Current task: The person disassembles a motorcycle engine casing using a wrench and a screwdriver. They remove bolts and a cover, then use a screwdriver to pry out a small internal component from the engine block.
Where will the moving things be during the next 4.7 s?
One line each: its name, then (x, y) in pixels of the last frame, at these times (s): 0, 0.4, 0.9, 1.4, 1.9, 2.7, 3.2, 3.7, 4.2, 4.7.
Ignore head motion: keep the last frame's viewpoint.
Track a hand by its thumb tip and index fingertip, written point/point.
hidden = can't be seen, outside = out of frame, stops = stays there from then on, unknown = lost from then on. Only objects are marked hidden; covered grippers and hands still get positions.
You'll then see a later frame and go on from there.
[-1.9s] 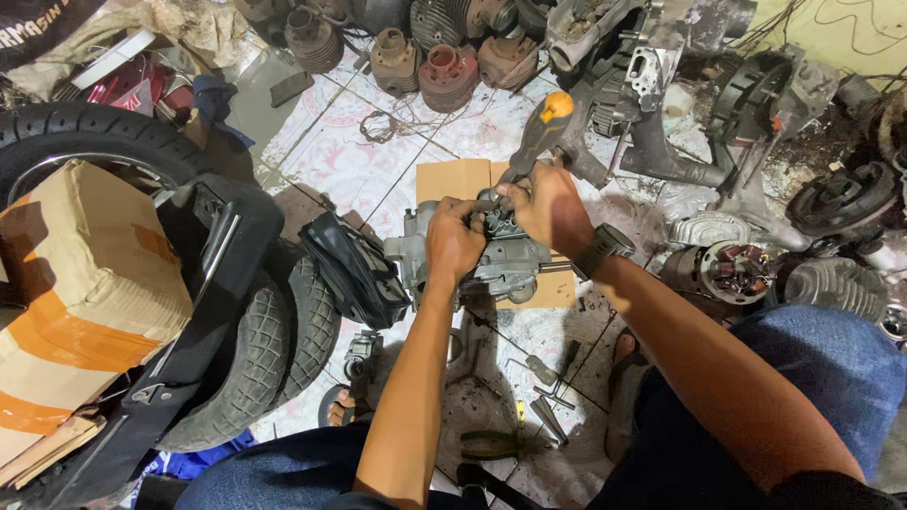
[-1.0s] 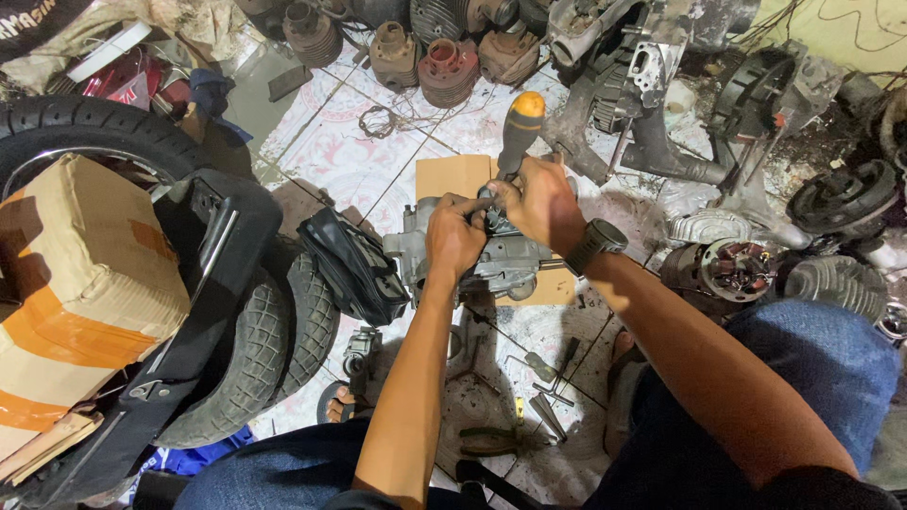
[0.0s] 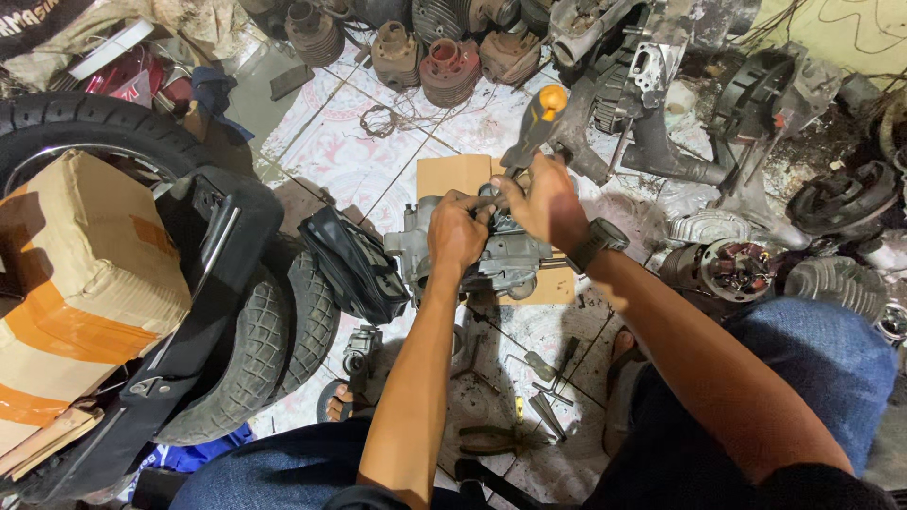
screwdriver with black and orange handle: (533, 135) (522, 154) (534, 135) (524, 141) (530, 144) stops
right hand: (499, 182)/(511, 173) (502, 190)/(516, 190) (506, 185)/(510, 180) (498, 186)/(510, 184) (499, 184)/(514, 186) stops

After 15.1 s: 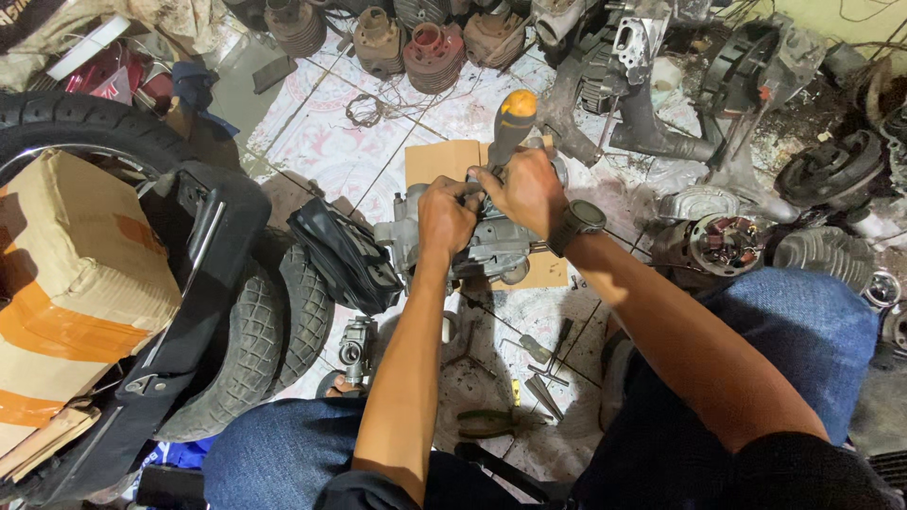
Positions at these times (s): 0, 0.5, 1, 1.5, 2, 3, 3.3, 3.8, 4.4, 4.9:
right hand: (474, 170)/(498, 178) (490, 178)/(502, 185) (483, 176)/(499, 178) (490, 181)/(502, 182) (483, 176)/(503, 181) (489, 178)/(498, 180) (485, 177)/(495, 183) (482, 175)/(498, 177) (478, 176)/(497, 181) (490, 176)/(502, 182)

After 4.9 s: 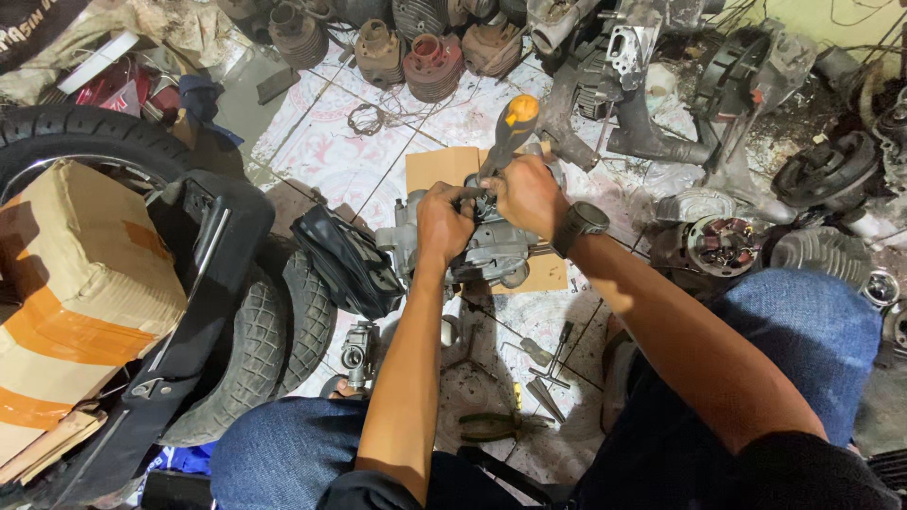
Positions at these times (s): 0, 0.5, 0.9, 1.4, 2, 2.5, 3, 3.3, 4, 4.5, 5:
screwdriver with black and orange handle: (507, 140) (506, 142) (504, 138) (521, 122) (509, 136) (508, 141) (510, 132) (566, 105) (622, 120) (637, 125) (614, 134)
left hand: (470, 202)/(477, 194) (470, 202)/(478, 193) (471, 201)/(478, 193) (470, 201)/(479, 192) (471, 201)/(476, 193) (471, 201)/(479, 192) (470, 200)/(477, 193) (446, 199)/(453, 169) (442, 194)/(439, 194) (387, 204)/(387, 207) (364, 214)/(364, 216)
right hand: (487, 180)/(499, 185) (482, 180)/(495, 184) (478, 180)/(494, 185) (487, 177)/(504, 184) (487, 183)/(502, 187) (481, 179)/(491, 183) (483, 182)/(501, 187) (511, 163)/(521, 168) (547, 175)/(559, 179) (546, 165)/(555, 176) (546, 159)/(549, 162)

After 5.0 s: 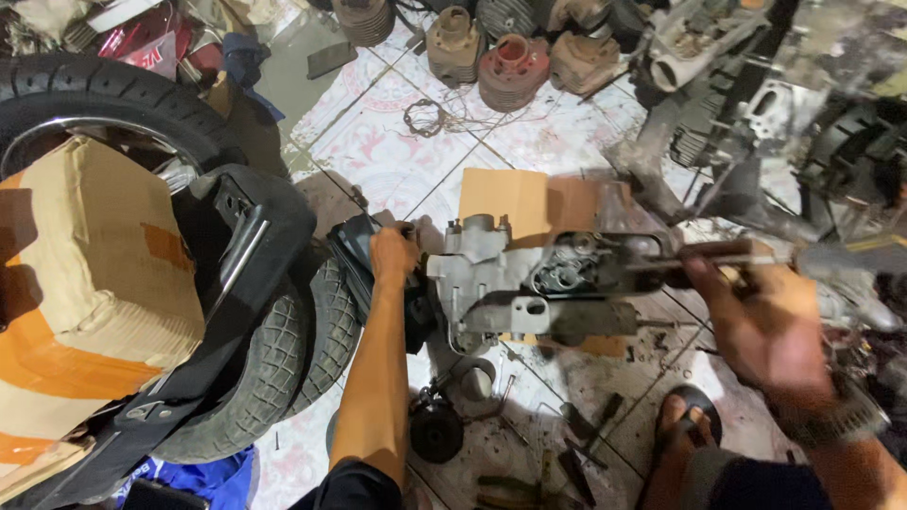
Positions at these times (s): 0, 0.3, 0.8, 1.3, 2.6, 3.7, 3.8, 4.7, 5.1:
screwdriver with black and orange handle: (808, 259) (733, 278) (713, 281) (852, 260) (858, 270) (652, 194) (655, 193) (649, 196) (656, 191)
left hand: (412, 235)/(410, 235) (412, 236)/(418, 237) (413, 236)/(415, 238) (448, 202)/(450, 181) (563, 267)/(580, 252) (539, 265)/(560, 253) stops
right hand: (696, 264)/(689, 261) (703, 275)/(691, 270) (710, 278)/(703, 279) (716, 268)/(729, 248) (707, 276)/(698, 268) (587, 252)/(610, 255) (586, 252)/(607, 248) (598, 249)/(598, 243) (597, 251)/(602, 242)

